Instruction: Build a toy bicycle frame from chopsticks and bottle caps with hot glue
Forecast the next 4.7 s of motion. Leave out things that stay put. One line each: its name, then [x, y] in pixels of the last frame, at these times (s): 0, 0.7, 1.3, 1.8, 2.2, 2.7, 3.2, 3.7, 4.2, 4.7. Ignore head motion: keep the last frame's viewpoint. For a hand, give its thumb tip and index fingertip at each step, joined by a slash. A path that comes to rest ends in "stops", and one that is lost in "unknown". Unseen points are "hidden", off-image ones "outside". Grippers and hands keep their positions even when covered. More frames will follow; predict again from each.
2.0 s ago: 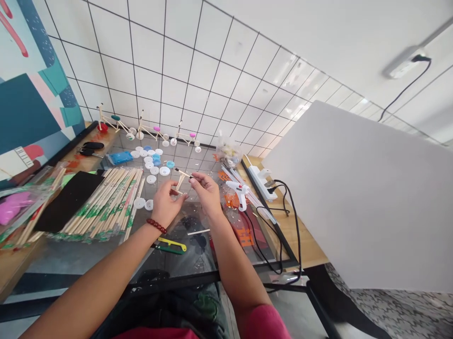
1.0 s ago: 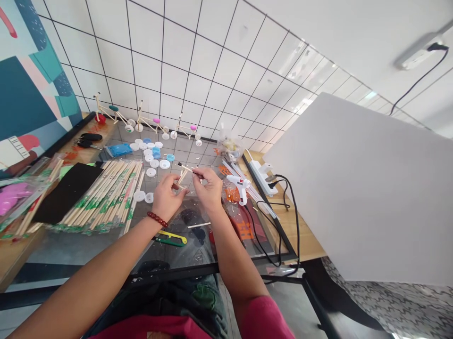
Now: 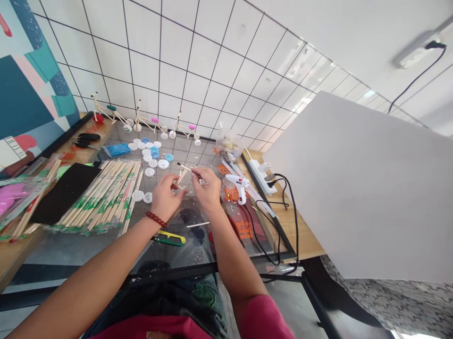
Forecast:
chopstick toy bicycle frame: [181, 177] [181, 177] [179, 176] [176, 176] [171, 172] [174, 174] [179, 176] [180, 176] [174, 174] [174, 174]
left hand: [185, 190]/[180, 180] [185, 189]/[180, 180] [184, 188]/[178, 178] [184, 186]/[175, 176] [181, 183]/[170, 174] [183, 186]/[173, 176] [185, 188]/[179, 179] [185, 190]/[179, 180] [183, 186]/[173, 176] [183, 184]/[174, 174]
right hand: [195, 174]/[189, 172] [195, 174]/[188, 172] [198, 176]/[195, 161] [194, 177]/[193, 164] [190, 182]/[187, 171] [191, 174]/[191, 164] [191, 175]/[186, 170] [192, 175]/[185, 170] [190, 175]/[192, 164] [191, 174]/[190, 167]

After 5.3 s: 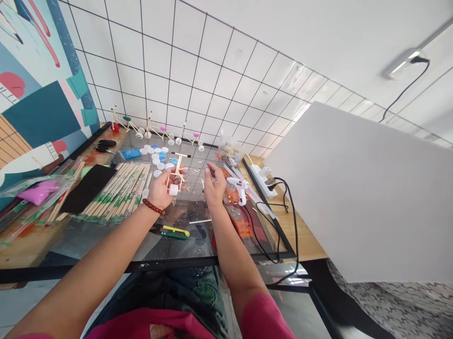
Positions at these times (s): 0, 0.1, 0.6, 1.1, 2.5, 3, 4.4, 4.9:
chopstick toy bicycle frame: [178, 170] [178, 171] [178, 172] [177, 172] [186, 183] [184, 190] [181, 184] [184, 185]
left hand: [172, 167]/[182, 168] [172, 167]/[182, 168] [173, 169]/[183, 170] [174, 171]/[183, 171] [189, 176]/[188, 175] [187, 178]/[188, 180] [183, 176]/[181, 175] [186, 181]/[183, 175]
right hand: [208, 169]/[206, 164] [208, 169]/[206, 164] [207, 169]/[203, 166] [197, 173]/[192, 171] [191, 187]/[187, 188] [191, 190]/[189, 192] [202, 186]/[199, 186] [198, 189]/[195, 188]

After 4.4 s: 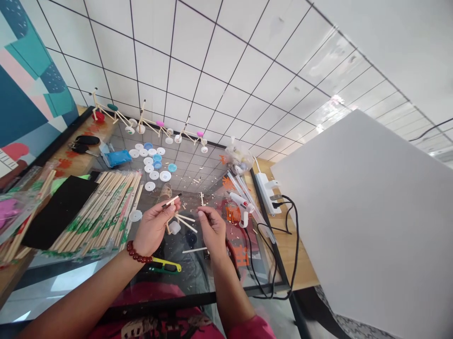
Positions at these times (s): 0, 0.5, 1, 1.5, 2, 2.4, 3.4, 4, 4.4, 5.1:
chopstick toy bicycle frame: [175, 216] [179, 209] [178, 214] [186, 213] [185, 204] [188, 210] [183, 209] [183, 215] [174, 204] [178, 205]
left hand: [177, 207]/[176, 201] [181, 212]/[178, 198] [183, 217]/[177, 200] [189, 223]/[183, 201] [182, 217]/[176, 196] [180, 221]/[181, 202] [178, 219]/[178, 197] [180, 223]/[178, 200] [177, 214]/[167, 188] [180, 216]/[169, 189]
right hand: [200, 213]/[196, 211] [195, 214]/[192, 210] [193, 218]/[192, 210] [197, 212]/[198, 210] [199, 220]/[198, 214] [186, 220]/[186, 211] [179, 231]/[174, 217] [180, 224]/[175, 223] [187, 231]/[184, 234] [189, 245]/[184, 243]

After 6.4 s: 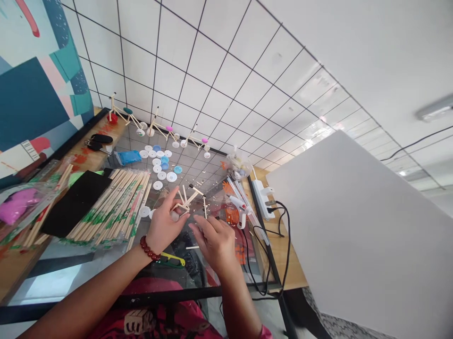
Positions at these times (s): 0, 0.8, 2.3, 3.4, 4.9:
chopstick toy bicycle frame: [186, 202] [194, 203] [193, 204] [195, 209] [190, 203]
left hand: [186, 212]/[179, 187] [190, 219]/[184, 189] [192, 221]/[184, 191] [194, 212]/[193, 206] [191, 208]/[189, 202]
right hand: [193, 226]/[194, 224] [188, 216]/[191, 219] [232, 234]/[230, 239] [209, 204]/[208, 200] [193, 212]/[190, 211]

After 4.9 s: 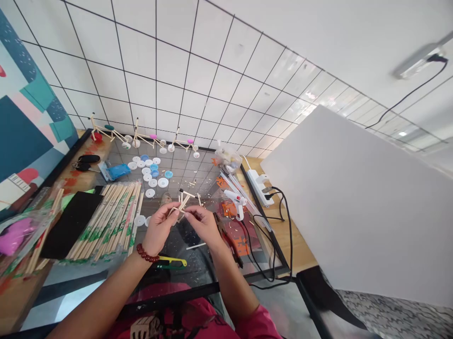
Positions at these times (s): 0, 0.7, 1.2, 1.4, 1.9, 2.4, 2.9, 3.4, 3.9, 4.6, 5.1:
white hot glue gun: [236, 200] [236, 200] [236, 200] [236, 200] [236, 200] [236, 200] [236, 200] [239, 197] [221, 208] [211, 201] [209, 202]
left hand: [181, 210]/[181, 205] [181, 223]/[182, 199] [178, 221]/[182, 202] [180, 218]/[181, 202] [180, 216]/[181, 202] [173, 205]/[179, 202] [176, 208]/[182, 203] [181, 213]/[176, 199] stops
right hand: [185, 214]/[183, 213] [178, 221]/[177, 218] [180, 223]/[178, 218] [183, 220]/[181, 216] [189, 214]/[187, 210] [208, 205]/[205, 205] [243, 204]/[260, 200] [238, 201]/[238, 197] [222, 221]/[223, 209] [210, 213]/[214, 206] [208, 213]/[212, 206]

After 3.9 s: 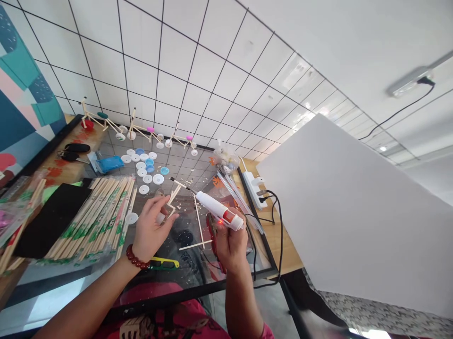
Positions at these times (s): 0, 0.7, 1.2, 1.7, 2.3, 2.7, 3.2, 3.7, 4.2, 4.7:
white hot glue gun: [219, 210] [205, 202] [202, 203] [203, 203] [202, 203] [201, 205] [201, 207] [202, 209] [203, 208] [211, 203]
right hand: [219, 223]/[221, 211] [207, 215]/[211, 207] [206, 214]/[210, 207] [206, 215]/[210, 207] [205, 215]/[209, 206] [203, 216]/[208, 207] [204, 219]/[209, 209] [205, 221]/[209, 209] [205, 221]/[210, 209] [211, 215]/[215, 207]

